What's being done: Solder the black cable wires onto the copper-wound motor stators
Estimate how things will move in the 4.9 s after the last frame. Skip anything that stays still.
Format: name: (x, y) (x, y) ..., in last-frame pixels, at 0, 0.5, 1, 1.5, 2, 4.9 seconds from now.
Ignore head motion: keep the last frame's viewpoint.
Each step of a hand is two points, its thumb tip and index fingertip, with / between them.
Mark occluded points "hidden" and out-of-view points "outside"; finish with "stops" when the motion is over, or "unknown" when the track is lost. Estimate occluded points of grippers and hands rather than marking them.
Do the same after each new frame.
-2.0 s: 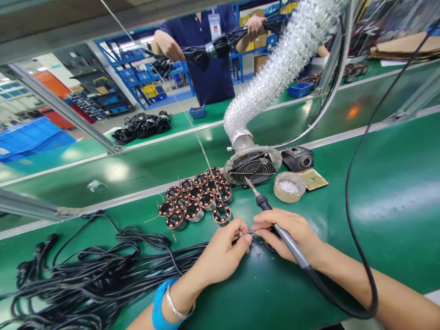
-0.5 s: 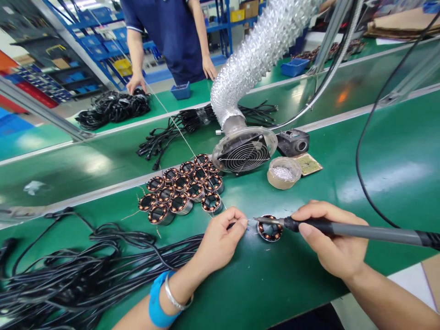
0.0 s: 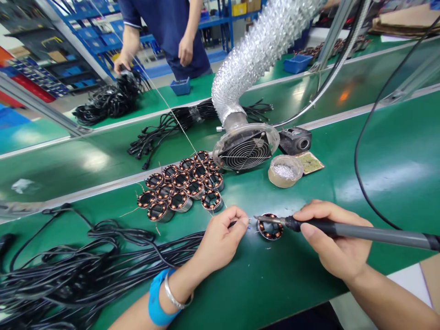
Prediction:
soldering iron: (344, 230) (340, 244) (335, 269) (334, 275) (335, 273) (349, 204)
right hand: (302, 222)/(298, 220) (297, 235)/(292, 229) (296, 249)/(287, 247) (301, 255)/(291, 253) (300, 253)/(289, 250) (331, 191)/(328, 182)

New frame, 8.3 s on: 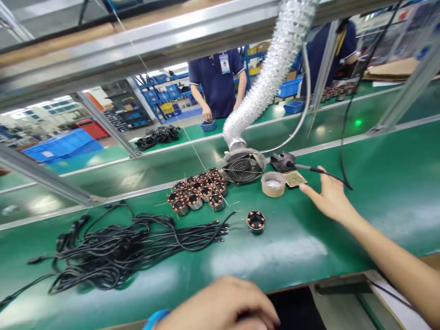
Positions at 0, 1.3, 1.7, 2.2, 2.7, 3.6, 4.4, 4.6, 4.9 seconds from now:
soldering iron: (308, 169) (254, 213) (253, 221) (259, 220) (267, 217) (293, 228) (280, 227) (275, 237) (278, 233)
black power cable: (186, 247) (180, 228) (179, 230) (181, 227) stops
left hand: (270, 323)/outside (236, 219)/(240, 227) (236, 220)/(234, 231) (239, 218)/(234, 227) (239, 217)/(236, 230) stops
right hand: (301, 185)/(311, 170) (241, 212)/(234, 208) (245, 220)/(233, 212) (248, 219)/(238, 210) (256, 213)/(245, 206) (276, 226)/(269, 220) (267, 228)/(255, 220) (266, 233)/(251, 226) (269, 230)/(255, 222)

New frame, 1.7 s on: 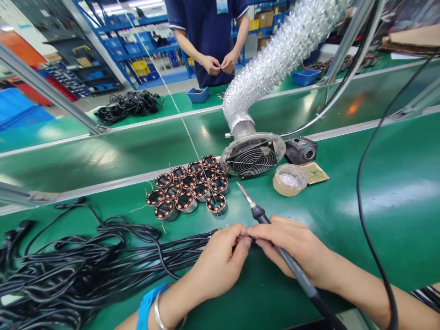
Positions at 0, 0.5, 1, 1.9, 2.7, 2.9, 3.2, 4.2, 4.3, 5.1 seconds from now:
soldering iron: (282, 249) (288, 245) (309, 250) (356, 273) (348, 285) (344, 306) (358, 307) (287, 265) (286, 268) (301, 268)
black power cable: (166, 270) (169, 264) (170, 262) (172, 262) (173, 261) (173, 262) (172, 262) (171, 263) stops
left hand: (250, 237)/(247, 251) (253, 233)/(247, 246) (253, 232)/(249, 249) (251, 234)/(249, 249) (251, 233)/(251, 248) (252, 234)/(251, 248) (252, 234)/(251, 249) (253, 234)/(247, 257) (254, 236)/(250, 257) (265, 240)/(251, 252)
right hand: (266, 243)/(250, 235) (267, 238)/(255, 229) (284, 235)/(272, 229) (319, 260)/(309, 252) (314, 273)/(297, 261) (312, 281)/(293, 275) (322, 283)/(304, 274) (264, 243)/(251, 244) (264, 246)/(250, 247) (276, 249)/(271, 247)

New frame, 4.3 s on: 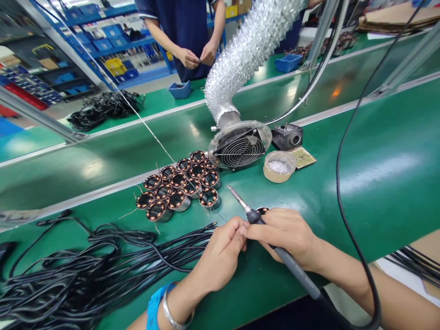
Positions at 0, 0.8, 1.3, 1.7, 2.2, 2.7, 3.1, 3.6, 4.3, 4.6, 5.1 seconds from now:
soldering iron: (278, 249) (292, 248) (289, 237) (318, 251) (361, 258) (357, 259) (358, 286) (365, 290) (353, 222) (321, 209) (279, 229)
left hand: (247, 224)/(245, 245) (257, 227)/(246, 240) (256, 226)/(249, 238) (255, 226)/(248, 239) (254, 227)/(246, 241) (255, 229)/(247, 242) (255, 229)/(247, 242) (253, 229)/(246, 242) (255, 228)/(247, 242) (256, 233)/(250, 240) (255, 232)/(251, 236)
right hand: (257, 233)/(244, 235) (268, 233)/(263, 232) (266, 222)/(258, 224) (287, 234)/(275, 226) (315, 246)/(305, 238) (313, 246)/(302, 238) (315, 268)/(299, 256) (323, 270)/(305, 256) (312, 199)/(309, 187) (300, 196)/(292, 188) (265, 227)/(254, 228)

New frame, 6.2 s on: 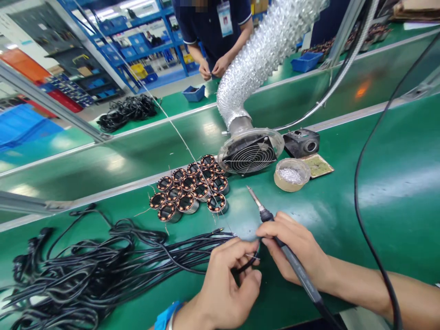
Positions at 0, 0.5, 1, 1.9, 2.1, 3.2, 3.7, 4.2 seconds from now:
soldering iron: (285, 250) (298, 249) (290, 233) (290, 232) (287, 234) (297, 236) hidden hidden
copper-wound motor stator: hidden (284, 266) (291, 280) stops
copper-wound motor stator: (217, 204) (218, 205) (269, 233) (271, 230) (270, 230) (275, 235) hidden hidden
black power cable: (175, 261) (180, 269) (180, 269) (180, 269) (180, 269) (180, 269) (178, 287) (229, 306)
left hand: (255, 269)/(261, 248) (215, 214)/(219, 206) (258, 248)/(254, 242) (258, 247)/(256, 252) (258, 249)/(251, 266) (268, 223)/(265, 237) (131, 239)/(142, 230) (91, 318)/(125, 283)
right hand: (270, 240)/(259, 239) (282, 257)/(270, 236) (272, 246)/(265, 224) (268, 243)/(267, 222) (266, 245)/(267, 223) (272, 244)/(269, 220) unknown

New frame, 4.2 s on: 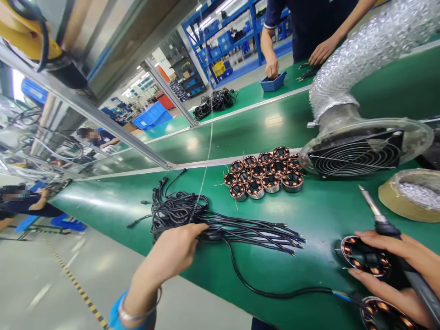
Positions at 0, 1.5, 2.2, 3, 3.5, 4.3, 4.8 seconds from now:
soldering iron: hidden (434, 286) (420, 276) (416, 277) (423, 273) outside outside
copper-wound motor stator: hidden (395, 265) (380, 255) (367, 254) (368, 250) stops
black power cable: (213, 234) (247, 227) (251, 223) (247, 222) (249, 221) stops
left hand: (190, 238)/(206, 227) (326, 232)/(330, 244) (338, 226)/(330, 236) (330, 238)/(324, 245) (336, 231)/(322, 240) (331, 230)/(324, 240) (330, 231)/(324, 240)

